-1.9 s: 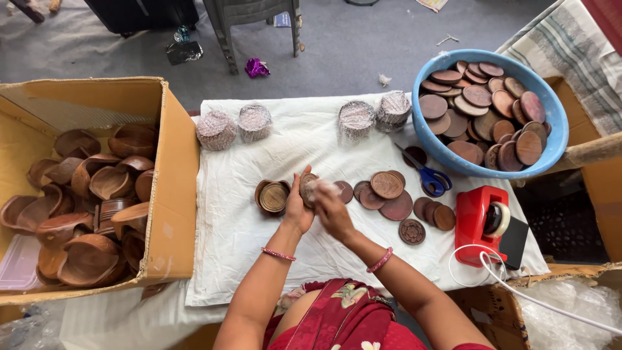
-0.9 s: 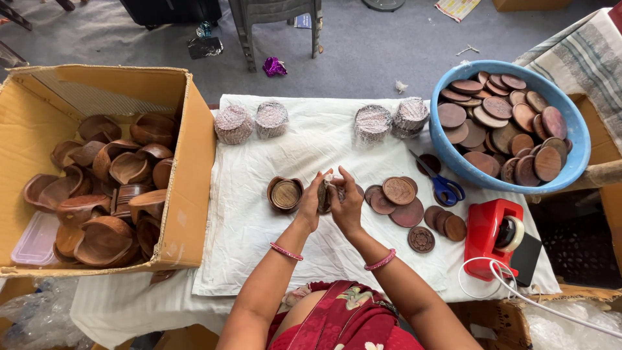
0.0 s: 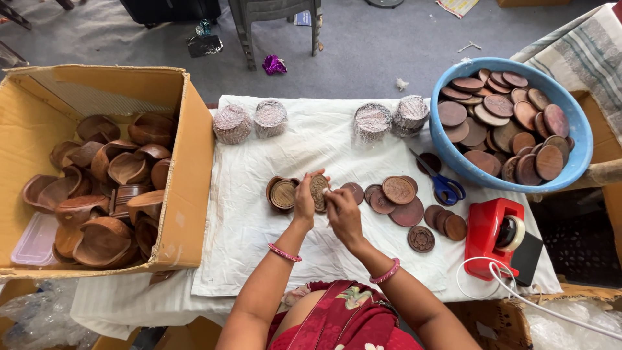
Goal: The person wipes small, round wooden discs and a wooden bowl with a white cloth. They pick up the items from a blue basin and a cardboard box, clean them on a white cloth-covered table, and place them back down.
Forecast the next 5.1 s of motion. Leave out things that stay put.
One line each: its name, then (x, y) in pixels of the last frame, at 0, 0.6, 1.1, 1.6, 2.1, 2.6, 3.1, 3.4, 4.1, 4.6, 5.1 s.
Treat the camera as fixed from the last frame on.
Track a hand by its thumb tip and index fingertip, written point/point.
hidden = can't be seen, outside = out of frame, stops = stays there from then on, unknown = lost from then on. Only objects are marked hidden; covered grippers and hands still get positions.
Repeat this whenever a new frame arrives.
white wiping cloth: (358, 189) (369, 190) (359, 191) (349, 192) (339, 193) (338, 201) (330, 168) (326, 169) (322, 187) (317, 205) (407, 162)
carved wooden disc: (319, 192) (326, 198) (320, 196) (318, 191) (322, 187) (326, 184) (320, 193) (311, 189) (293, 181) (281, 176) (286, 190)
left hand: (308, 174)/(326, 171) (313, 175)/(333, 174) (311, 175)/(328, 171) (301, 172)/(328, 166) (296, 170)/(328, 164) (326, 177)/(322, 167) (302, 173)/(327, 167) (307, 177)/(330, 171) (294, 175)/(320, 170) (286, 174)/(278, 163) (290, 193)/(273, 167)
right hand: (329, 197)/(328, 189) (334, 195)/(331, 184) (321, 191)/(319, 180) (322, 195)/(319, 179) (314, 198)/(311, 178) (333, 184)/(330, 177) (322, 190)/(327, 166) (322, 184)/(323, 169) (312, 212)/(312, 193) (326, 213)/(324, 200) (406, 176)/(406, 165)

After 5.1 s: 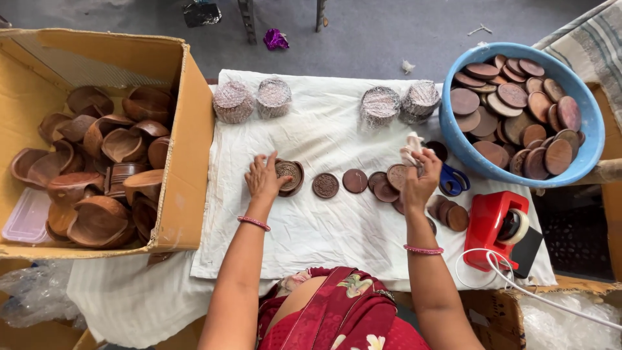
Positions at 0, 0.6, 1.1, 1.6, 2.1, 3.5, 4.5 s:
white wiping cloth: (412, 150) (394, 186) (361, 167) (338, 183) (345, 177) (359, 168) (345, 181)
dark carved wooden disc: (326, 186) (334, 184) (342, 194) (349, 196) (341, 192) stops
left hand: (290, 178)/(273, 151) (341, 196)/(335, 168) (335, 174)/(352, 172) (342, 178)/(355, 186) (343, 178)/(336, 182) (337, 167)/(332, 177) (338, 173)/(334, 164)
right hand: (410, 164)/(411, 153) (373, 181)/(368, 167) (344, 178)/(347, 160) (353, 177)/(347, 176) (353, 172)/(344, 179) (352, 169)/(348, 164) (342, 172)/(337, 170)

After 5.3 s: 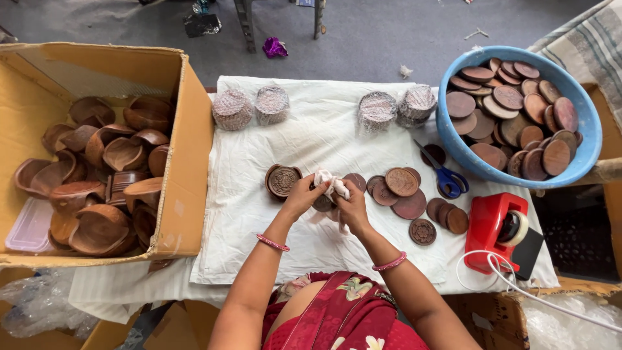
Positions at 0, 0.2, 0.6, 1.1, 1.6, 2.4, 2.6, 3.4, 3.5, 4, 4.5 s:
white wiping cloth: (331, 187) (342, 187) (391, 168) (388, 185) (418, 225) (333, 191) (327, 186) (334, 178) (335, 175) (324, 188) (323, 189)
dark carved wooden disc: (323, 200) (326, 200) (283, 179) (290, 180) (323, 187) hidden hidden hidden hidden hidden hidden
flower-carved wooden disc: (422, 231) (422, 231) (422, 231) (422, 231) hidden hidden hidden (332, 201) (331, 197) hidden hidden
wooden coaster holder bowl: (283, 184) (283, 184) (285, 181) (293, 182) (329, 188) (319, 191) stops
left hand: (327, 183)/(328, 180) (325, 192)/(326, 184) (288, 180)/(280, 161) (297, 202)/(281, 156) (329, 202)/(311, 165) (322, 177)/(330, 171) (299, 167)/(322, 162) (312, 175)/(329, 168) (319, 176)/(329, 168) (294, 159)/(325, 161) (303, 164)/(329, 169)
right hand: (332, 193)/(333, 182) (349, 181)/(347, 175) (397, 161)/(412, 156) (403, 187)/(399, 175) (413, 236)/(432, 220) (330, 205)/(336, 182) (315, 208)/(315, 183) (333, 176)/(340, 169) (340, 169)/(340, 166) (322, 194)/(327, 161) (317, 194)/(326, 169)

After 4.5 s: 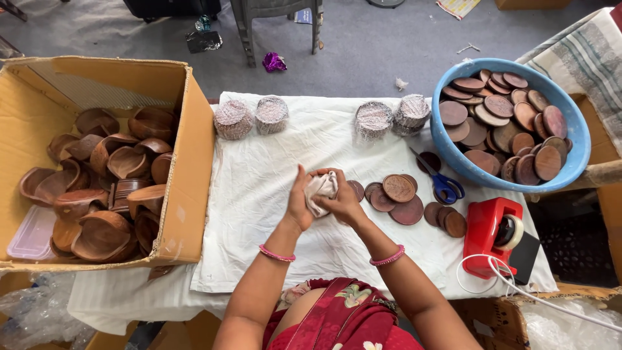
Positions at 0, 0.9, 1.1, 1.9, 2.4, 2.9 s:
white wiping cloth: (321, 192) (343, 184) (323, 187) (343, 194) (359, 181) (389, 176)
flower-carved wooden disc: hidden hidden hidden hidden (341, 214) (328, 192)
left hand: (301, 167)/(327, 172) (320, 178)/(332, 171) (311, 171)/(325, 164) (303, 169)/(328, 163) (350, 203)/(352, 190) (340, 217)/(334, 176)
right hand: (315, 196)/(324, 172) (340, 191)/(344, 180) (327, 207)/(319, 192) (315, 211)/(313, 190) (364, 160)/(366, 151) (596, 235)/(597, 238)

